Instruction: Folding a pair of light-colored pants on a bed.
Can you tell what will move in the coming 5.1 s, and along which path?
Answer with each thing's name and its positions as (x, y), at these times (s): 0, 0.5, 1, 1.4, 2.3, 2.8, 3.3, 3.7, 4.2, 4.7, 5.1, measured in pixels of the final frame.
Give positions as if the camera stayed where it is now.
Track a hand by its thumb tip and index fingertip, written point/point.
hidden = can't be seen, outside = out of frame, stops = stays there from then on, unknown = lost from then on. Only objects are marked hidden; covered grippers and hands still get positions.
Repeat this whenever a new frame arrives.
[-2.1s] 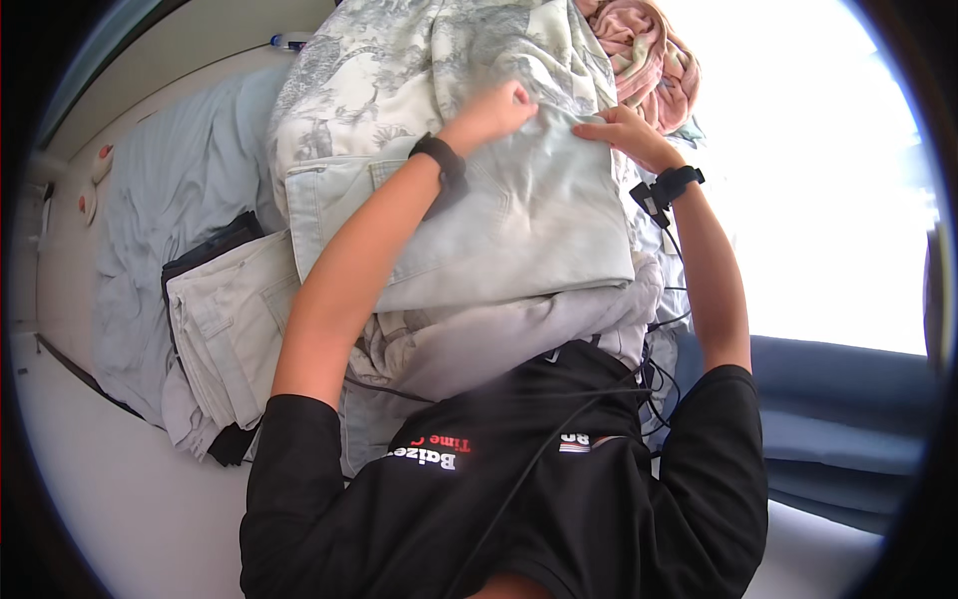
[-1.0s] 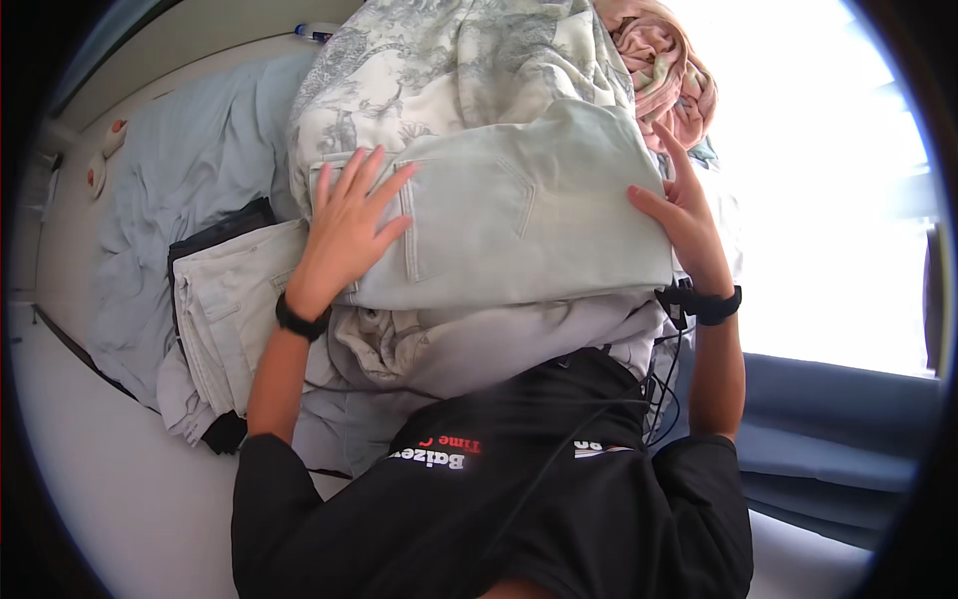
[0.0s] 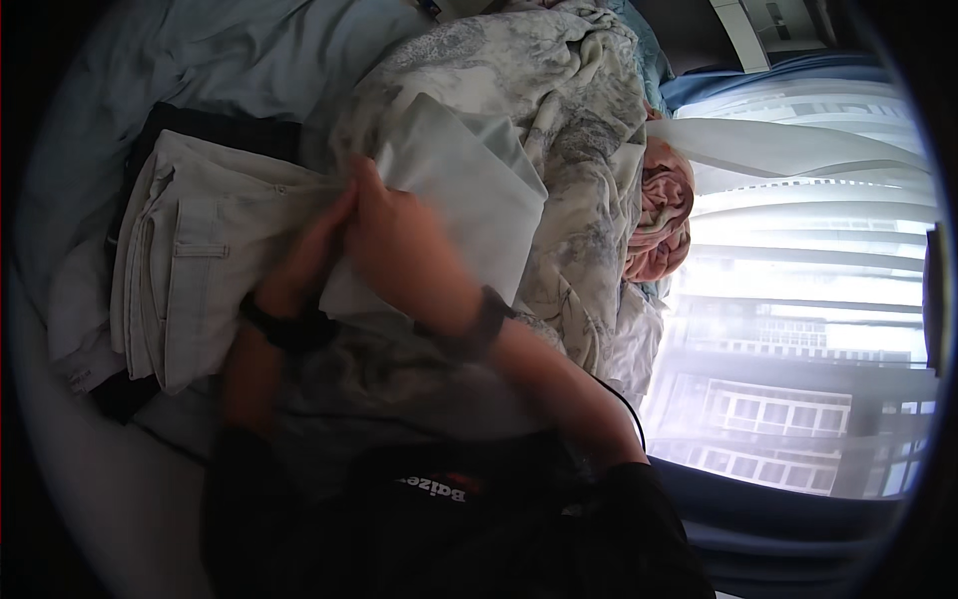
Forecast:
pale green-blue jeans: (449, 202) (428, 218) (436, 230) (437, 224) (430, 224) (434, 224) (443, 229) (736, 280) (675, 348) (654, 339) (677, 348)
left hand: (347, 179)/(383, 179) (385, 219)/(378, 162) (355, 314)/(397, 268) (351, 296)/(391, 277) (340, 320)/(357, 289) (349, 218)/(332, 182) (362, 162)/(355, 167) (670, 241)/(659, 166) (640, 321)/(641, 325) (604, 330)/(614, 335) (645, 306)/(640, 325)
right hand: (356, 219)/(357, 182) (408, 336)/(393, 293) (481, 355)/(500, 321) (473, 352)/(487, 323) (480, 347)/(481, 346) (461, 329)/(483, 342) (471, 270)/(439, 256) (682, 297)/(665, 253) (672, 377)/(668, 365) (655, 359)/(650, 356) (646, 349)/(661, 339)

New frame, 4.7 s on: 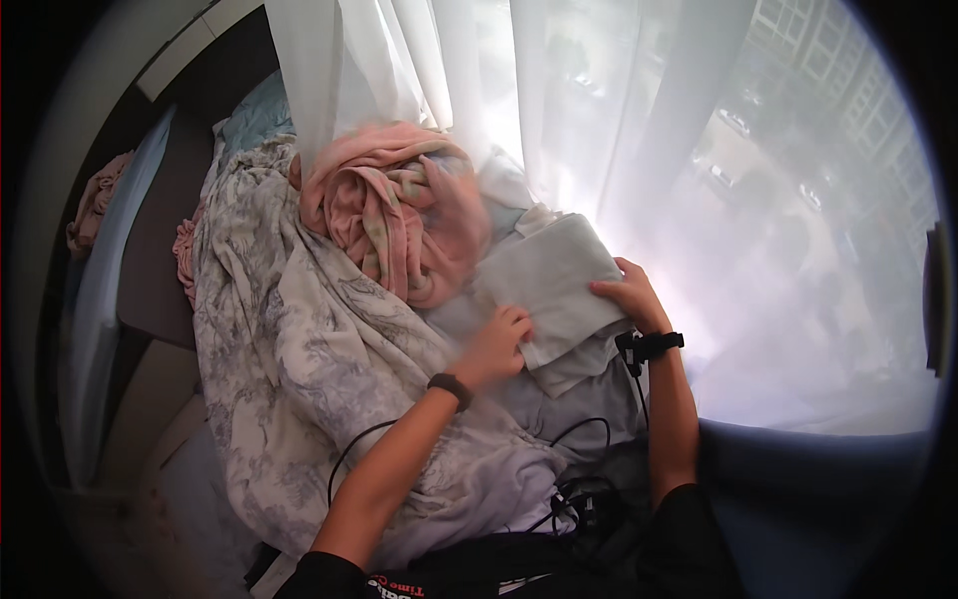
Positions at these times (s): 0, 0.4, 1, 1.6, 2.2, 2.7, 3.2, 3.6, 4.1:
pale green-blue jeans: (551, 288) (564, 278) (546, 304) (552, 306) (543, 316) (536, 340) stops
off-white pants: (274, 578) (274, 578) (274, 578) (274, 578) (274, 578) (274, 578) (274, 578) (274, 578) (308, 598)
left hand: (516, 347)/(531, 332) (496, 286)/(537, 281) (506, 293)/(523, 292) (513, 292)/(526, 303) (419, 289)/(438, 289) (281, 581)/(317, 535) (282, 468)/(279, 454) (293, 572)/(271, 579) (291, 587)/(283, 598)
right hand: (594, 283)/(601, 266) (544, 331)/(542, 296) (582, 296)/(611, 270) (585, 281)/(610, 262) (522, 253)/(495, 235) (347, 418)/(325, 411) (350, 412)/(351, 405) (357, 436)/(367, 436) (356, 449)/(361, 442)

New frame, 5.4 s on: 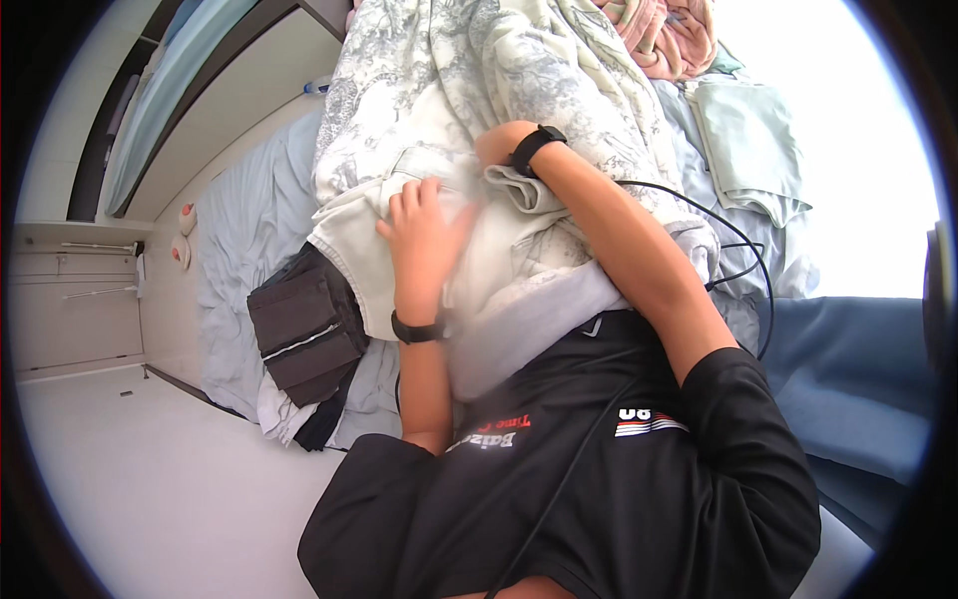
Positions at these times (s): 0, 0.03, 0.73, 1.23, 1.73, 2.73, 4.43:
off-white pants: (427, 240) (425, 241) (427, 246) (434, 241) (433, 226) (444, 218) outside
left hand: (465, 208)/(435, 187) (464, 209)/(436, 187) (456, 205)/(432, 189) (398, 200)/(390, 196) (573, 404)/(591, 377) (452, 271)/(450, 205) (139, 264)/(146, 254)
right hand: (480, 171)/(490, 161) (479, 170)/(488, 160) (474, 174)/(489, 166) (477, 168)/(488, 161) (459, 131)/(478, 134) (445, 164)/(419, 157) unknown

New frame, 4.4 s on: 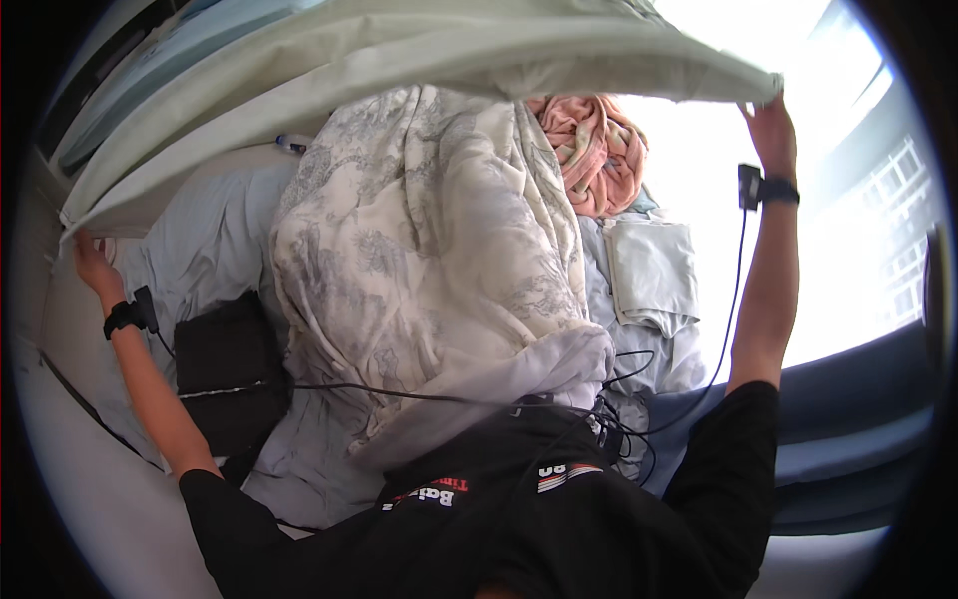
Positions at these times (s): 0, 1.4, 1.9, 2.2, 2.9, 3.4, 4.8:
off-white pants: (434, 52) (449, 273) (428, 344) (413, 342) (413, 339) (425, 323) (389, 338)
left hand: (78, 231)/(86, 225) (114, 366)/(108, 359) (105, 383)/(106, 378) (175, 294)/(171, 282) (169, 271)/(168, 263) (96, 190)/(87, 181) (138, 299)/(140, 301)
right hand: (778, 85)/(758, 68) (721, 266)/(714, 254) (615, 262)/(614, 262) (508, 241)/(513, 228) (469, 217)/(468, 197) (477, 202)/(477, 196) (483, 274)/(489, 244)

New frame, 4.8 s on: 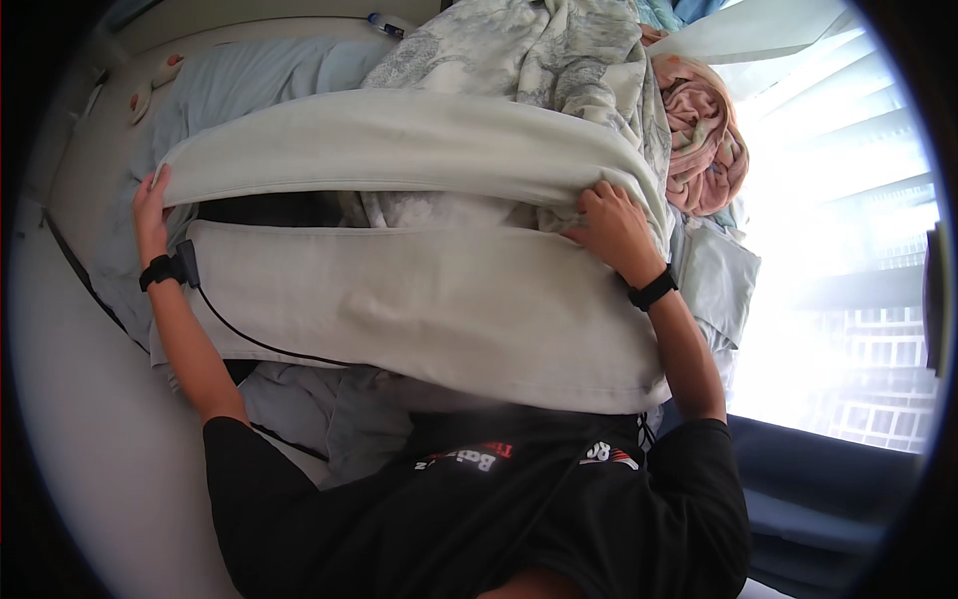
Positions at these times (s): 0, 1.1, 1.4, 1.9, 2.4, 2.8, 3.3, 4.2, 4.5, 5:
off-white pants: (442, 262) (458, 262) (440, 269) (454, 264) (463, 255) (465, 250) (463, 252) (459, 257) stops
left hand: (166, 163)/(168, 166) (208, 160)/(194, 155) (441, 263)/(440, 227) (585, 252)/(574, 243) (593, 247)/(577, 244) (592, 215)/(579, 210) (566, 222)/(559, 236) (546, 228)/(546, 225) (548, 215)/(555, 206) (556, 219)/(554, 206)
right hand: (571, 229)/(588, 201) (610, 244)/(609, 208) (606, 252)/(595, 224) (605, 254)/(601, 222) (604, 249)/(592, 214) (590, 245)/(598, 189) (586, 264)/(585, 207) (568, 250)/(577, 235) (569, 247)/(578, 219) (586, 232)/(586, 208)

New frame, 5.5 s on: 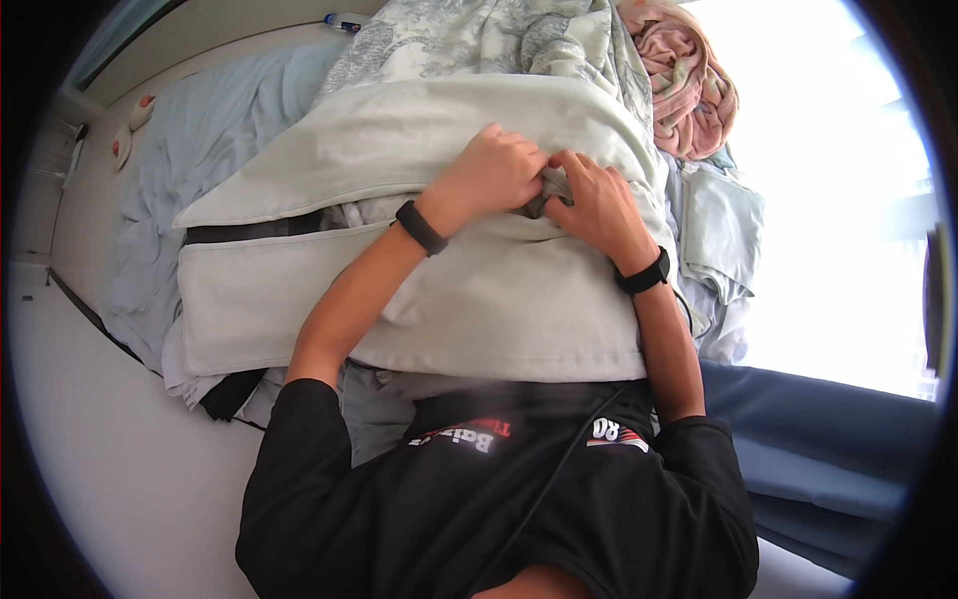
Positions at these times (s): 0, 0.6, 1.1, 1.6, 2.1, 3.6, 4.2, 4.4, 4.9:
off-white pants: (442, 243) (423, 239) (466, 225) (468, 226) (466, 236) (440, 268) (436, 260) (436, 260) (428, 260)
left hand: (532, 175)/(534, 166) (526, 176)/(525, 172) (489, 139)/(507, 125) (515, 174)/(508, 152) (516, 167)/(522, 153) (451, 193)/(450, 198) (456, 189)/(449, 192) (453, 185)/(448, 191) (445, 170)/(441, 168)
right hand: (558, 187)/(559, 160) (566, 180)/(560, 168) (583, 169)/(583, 157) (570, 177)/(569, 160) (562, 178)/(556, 168) (575, 197)/(572, 185) (591, 175)/(583, 158) (597, 174)/(586, 155) (551, 188)/(541, 163)

